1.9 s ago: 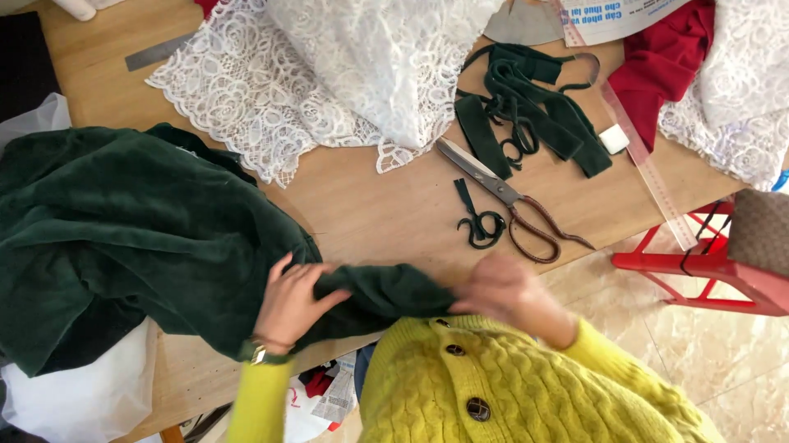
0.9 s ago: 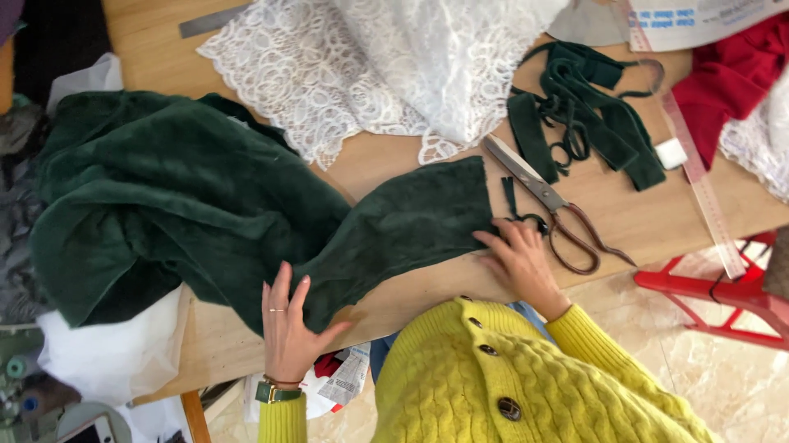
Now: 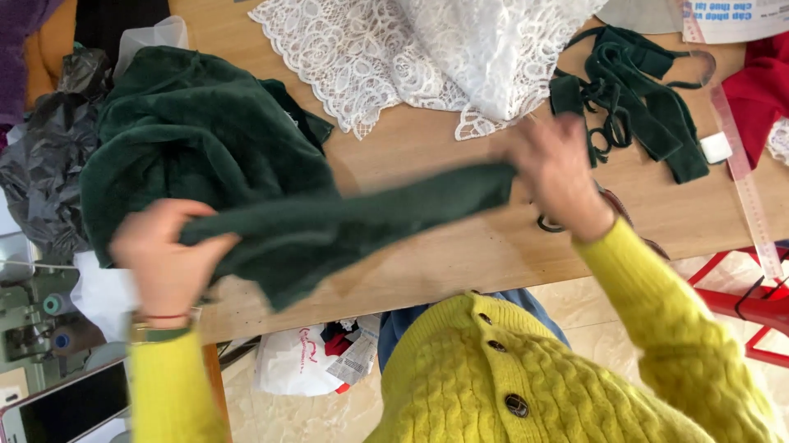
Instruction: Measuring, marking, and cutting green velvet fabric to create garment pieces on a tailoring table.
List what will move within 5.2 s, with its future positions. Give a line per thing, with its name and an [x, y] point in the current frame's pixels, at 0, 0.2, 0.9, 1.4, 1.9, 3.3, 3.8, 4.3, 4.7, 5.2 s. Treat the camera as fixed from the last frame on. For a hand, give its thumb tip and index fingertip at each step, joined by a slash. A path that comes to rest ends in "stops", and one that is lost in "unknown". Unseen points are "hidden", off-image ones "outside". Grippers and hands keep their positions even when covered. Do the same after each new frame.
green velvet garment: [216, 178] [202, 186] [227, 195] [232, 189] [226, 196] stops
large tailor's scissors: [591, 184] [591, 184] [591, 184] [591, 184] [586, 184] [613, 245] [607, 200] [607, 187] stops
green velvet cuff strip: [567, 105] [567, 105] [567, 105] [567, 105] [567, 105] [583, 128] [487, 180] [497, 212] [488, 197] [489, 192]
left hand: [237, 225]/[213, 219] [168, 261]/[133, 251] [448, 168]/[436, 172] [453, 165]/[453, 146] [490, 192]/[484, 155] [577, 128]/[556, 128] [475, 183]/[468, 162] [469, 199]/[482, 190] [467, 179]/[455, 164] [466, 157]/[460, 150]
right hand: [522, 155]/[495, 143] [530, 115]/[509, 73] [439, 261]/[435, 216] [457, 267]/[444, 230] [589, 229]/[607, 193] [597, 272]/[618, 255] [606, 238]/[631, 207] [566, 226]/[571, 202] [506, 224]/[512, 212] [507, 222]/[516, 212]

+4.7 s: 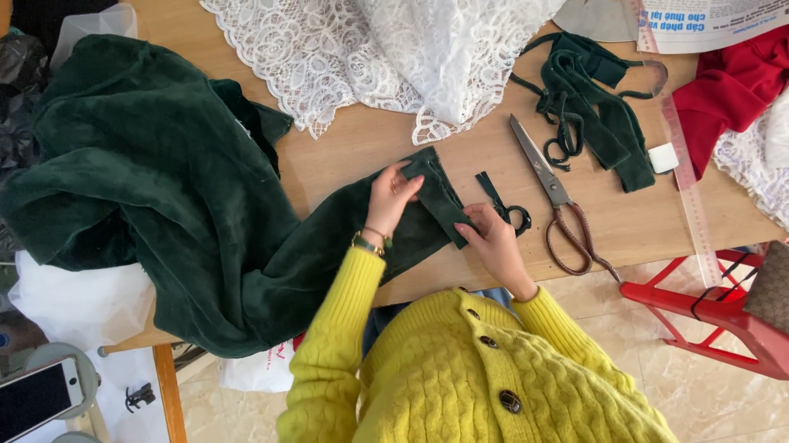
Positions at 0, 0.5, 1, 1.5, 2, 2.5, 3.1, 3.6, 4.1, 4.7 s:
large tailor's scissors: [557, 193] [557, 193] [557, 193] [557, 191] [559, 193] [544, 275] [473, 280] [466, 276] [459, 269] [448, 253]
left hand: [423, 179]/[413, 164] [424, 157]/[419, 150] [429, 158]/[421, 146] [465, 250]/[463, 206] [455, 241]/[460, 219] [426, 250]/[436, 244] [427, 250]/[437, 247] [424, 249]/[435, 248] stops
right hand: [459, 226]/[465, 214] [460, 224]/[470, 214] [464, 234]/[465, 223] [558, 246]/[576, 222] [573, 252]/[581, 225] [533, 319]/[537, 270] [488, 313]/[482, 281] [474, 287]/[465, 304] [462, 279]/[467, 306] [451, 260]/[449, 284]

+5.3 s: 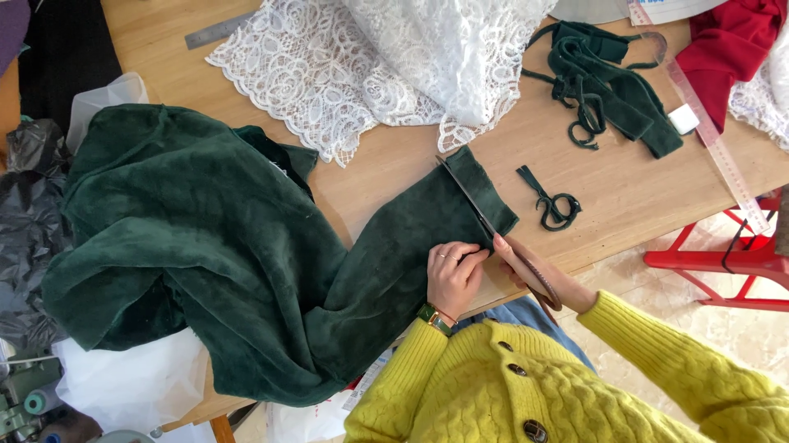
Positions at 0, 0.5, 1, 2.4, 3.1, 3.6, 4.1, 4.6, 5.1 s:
green velvet garment: [210, 252] [210, 252] [210, 252] [237, 253] [258, 265] [283, 274] stops
large tailor's scissors: [492, 233] [489, 231] [485, 222] [533, 176] [600, 151] [594, 148] stops
green velvet cuff strip: [482, 191] [482, 191] [482, 191] [482, 191] [482, 191] [476, 175] [510, 185] [500, 176] [585, 135]
left hand: [478, 257]/[488, 255] [479, 255]/[488, 255] [478, 255]/[487, 257] [453, 247]/[443, 233] [390, 298]/[379, 284] [489, 211]/[491, 179] [491, 214]/[483, 185] [477, 208]/[475, 204] [490, 263]/[489, 257]
right hand: [493, 234]/[497, 262] [491, 229]/[494, 261] [488, 229]/[484, 248] [533, 196]/[536, 195] [625, 179]/[622, 140] [566, 219]/[547, 191] [560, 144]/[551, 166] [536, 137]/[530, 119] [610, 118]/[617, 98]

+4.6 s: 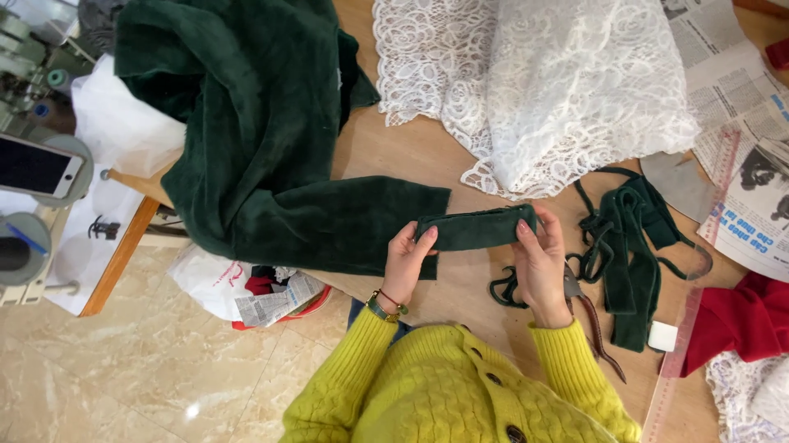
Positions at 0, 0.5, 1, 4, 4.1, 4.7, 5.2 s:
green velvet garment: [253, 129] [253, 129] [240, 143] [134, 99] [227, 121] [232, 123] [260, 144]
green velvet cuff strip: [476, 229] [562, 259] [529, 196] stops
left hand: [435, 231]/[438, 229] [405, 279]/[410, 274] [332, 264]/[337, 260] unknown
right hand: [523, 224]/[533, 207] [587, 262]/[605, 251] [391, 289]/[381, 260] [387, 256]/[398, 277] [406, 266]/[419, 286] [405, 250]/[425, 223] [369, 267]/[375, 231]

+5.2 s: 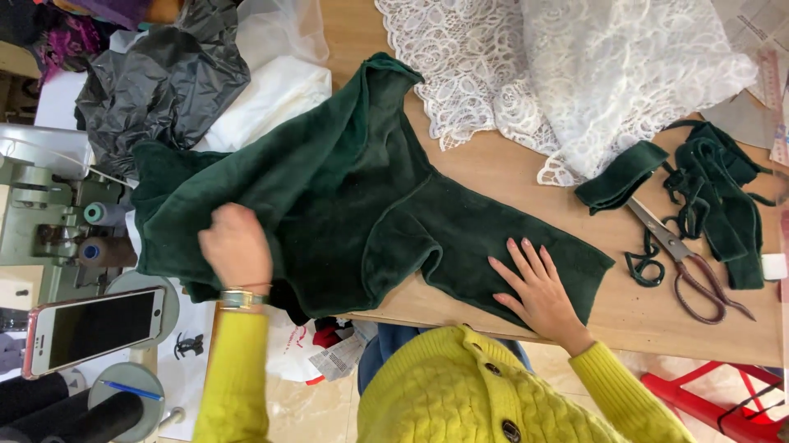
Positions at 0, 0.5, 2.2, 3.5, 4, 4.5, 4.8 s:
green velvet garment: [320, 209] [328, 196] [346, 211] [369, 203] [382, 197] [363, 210] [324, 201]
left hand: [249, 211]/[240, 215] [274, 113]/[270, 111] [375, 100]/[378, 82] [396, 94]/[385, 81] [395, 82]/[395, 82] [391, 82]/[377, 69] [457, 178]/[442, 134]

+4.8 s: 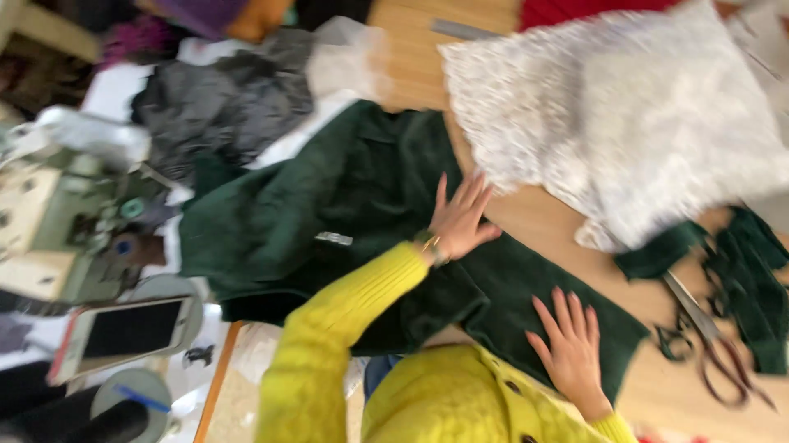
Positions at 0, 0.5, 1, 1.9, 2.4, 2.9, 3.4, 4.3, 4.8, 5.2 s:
clear plastic ruler: hidden outside outside outside outside [765, 310] [494, 291] [503, 261] [495, 259] [520, 273]
white tailor's chalk: hidden outside outside outside outside [758, 407] [605, 340] [697, 348] [714, 347] [649, 363]
left hand: [500, 229]/[491, 184] [494, 241]/[490, 203] [592, 363]/[584, 311] [652, 379]/[662, 337] [635, 414]/[626, 361] [555, 344]/[561, 309] [422, 246]/[430, 237] [450, 235]/[447, 222] [451, 236]/[447, 223] [494, 263]/[497, 250]
right hand: [529, 336]/[536, 300] [570, 384]/[574, 345] [662, 422]/[670, 385] [788, 357]/outside outside [742, 402]/[745, 406] [585, 343]/[592, 333] [682, 347]/[688, 346] [706, 345]/[712, 349] [637, 363]/[650, 355]

